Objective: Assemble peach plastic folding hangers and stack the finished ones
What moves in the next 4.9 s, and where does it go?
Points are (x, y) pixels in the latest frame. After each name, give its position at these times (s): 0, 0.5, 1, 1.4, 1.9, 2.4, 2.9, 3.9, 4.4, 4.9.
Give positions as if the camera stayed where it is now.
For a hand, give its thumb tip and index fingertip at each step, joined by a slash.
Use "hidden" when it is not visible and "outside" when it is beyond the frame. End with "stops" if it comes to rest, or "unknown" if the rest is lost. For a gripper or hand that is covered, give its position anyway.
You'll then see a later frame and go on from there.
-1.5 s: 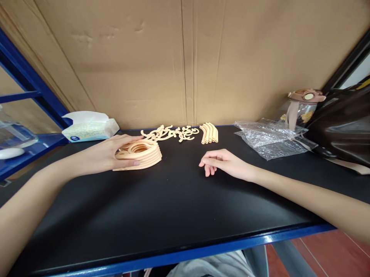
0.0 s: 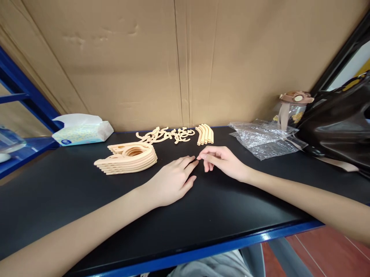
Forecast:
pair of curved peach hanger arms: (210, 134) (210, 134) (210, 134) (209, 134) (212, 134) (215, 133) (218, 135) (195, 135) (194, 161) (192, 163)
right hand: (202, 156)/(199, 162) (210, 145)/(206, 141) (206, 148)/(207, 135) (206, 148)/(207, 137) (208, 148)/(212, 139) (209, 148)/(218, 142) (215, 144)/(220, 135) (210, 147)/(208, 144) (203, 165)/(204, 164) (204, 166)/(202, 163)

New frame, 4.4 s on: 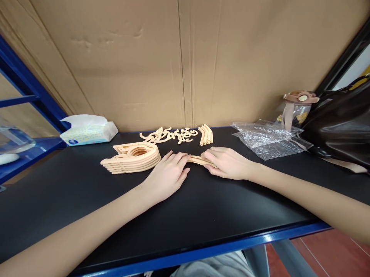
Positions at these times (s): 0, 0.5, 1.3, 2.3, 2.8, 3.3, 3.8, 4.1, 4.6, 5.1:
left hand: (188, 168)/(191, 158) (187, 166)/(191, 161) (188, 167)/(190, 167) (188, 169)/(189, 169) (189, 170)/(189, 169) (189, 171)/(189, 169) (190, 171)/(189, 169) (188, 170)/(187, 170) (189, 170)/(189, 169) (197, 173)/(192, 167)
right hand: (207, 165)/(207, 164) (208, 166)/(206, 163) (208, 168)/(204, 164) (205, 170)/(203, 165) (205, 170)/(203, 165) (205, 170)/(203, 165) (205, 170)/(203, 165) (204, 170)/(203, 165) (206, 172)/(204, 167) (208, 173)/(206, 167)

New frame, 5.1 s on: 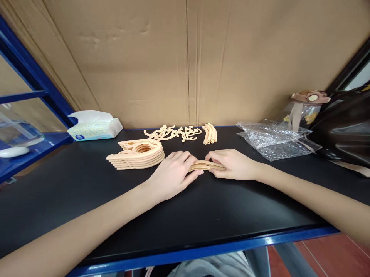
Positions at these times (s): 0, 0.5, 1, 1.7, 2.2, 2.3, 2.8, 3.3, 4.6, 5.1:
peach plastic hanger hook: hidden hidden hidden (192, 133) (196, 127) (195, 127) (197, 144) (202, 150) (207, 150) (206, 152)
left hand: (202, 171)/(196, 165) (207, 176)/(197, 147) (206, 173)/(195, 150) (188, 137)/(187, 140) (190, 125)/(193, 127) (189, 121)/(194, 124) (188, 145)/(190, 145) (193, 161)/(200, 161) (143, 154)/(146, 132) (143, 156)/(146, 136)
right hand: (213, 171)/(210, 166) (212, 173)/(212, 166) (213, 172)/(212, 166) (215, 171)/(213, 166) (215, 171)/(214, 165) (215, 171)/(213, 165) (215, 171)/(214, 165) (211, 159)/(209, 152) (213, 151)/(213, 154) (213, 153)/(212, 155)

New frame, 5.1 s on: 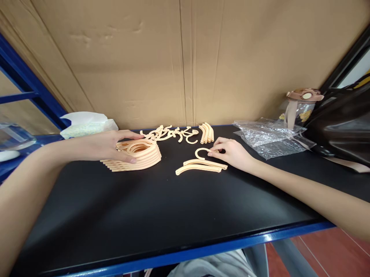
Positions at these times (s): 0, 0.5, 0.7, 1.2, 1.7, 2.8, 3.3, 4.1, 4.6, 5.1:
peach hanger body with hinge: (151, 135) (151, 135) (151, 135) (151, 135) (154, 135) (165, 134) (177, 133) (189, 164) stops
left hand: (138, 158)/(141, 137) (138, 157)/(142, 137) (138, 158)/(142, 137) (144, 125)/(146, 127) (154, 140)/(157, 136) unknown
right hand: (209, 153)/(208, 155) (209, 153)/(208, 154) (209, 153)/(208, 154) (209, 153)/(208, 154) (210, 153)/(208, 153) (210, 153)/(208, 153) (211, 153)/(208, 153) (221, 149)/(215, 151) (204, 173)/(203, 168) (205, 167)/(207, 166)

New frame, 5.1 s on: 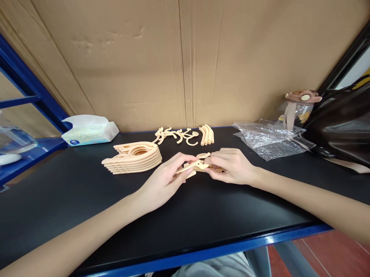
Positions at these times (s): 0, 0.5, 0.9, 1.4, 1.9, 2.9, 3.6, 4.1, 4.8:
left hand: (193, 169)/(199, 162) (194, 172)/(197, 163) (195, 175)/(194, 165) (195, 170)/(193, 165) (195, 173)/(195, 168) (192, 177)/(194, 168) (191, 175)/(194, 168) (188, 172)/(191, 164) (189, 171)/(189, 161)
right hand: (206, 169)/(208, 168) (208, 164)/(208, 164) (207, 165)/(206, 163) (207, 164)/(206, 162) (208, 166)/(198, 159) (208, 167)/(203, 155) (207, 169)/(201, 160) (205, 177)/(205, 170) (206, 171)/(199, 170)

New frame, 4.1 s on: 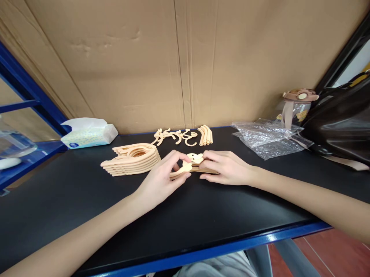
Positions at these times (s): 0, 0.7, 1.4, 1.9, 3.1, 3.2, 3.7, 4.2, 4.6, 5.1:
pair of curved peach hanger arms: (200, 170) (200, 170) (199, 177) (201, 178) stops
right hand: (203, 177)/(204, 171) (204, 172)/(198, 171) (208, 179)/(209, 179) (211, 179)/(210, 180) (210, 157)/(205, 159) (211, 156)/(205, 159) (208, 156)/(211, 157) (207, 155)/(209, 157) (209, 150)/(210, 153) (208, 153)/(207, 156)

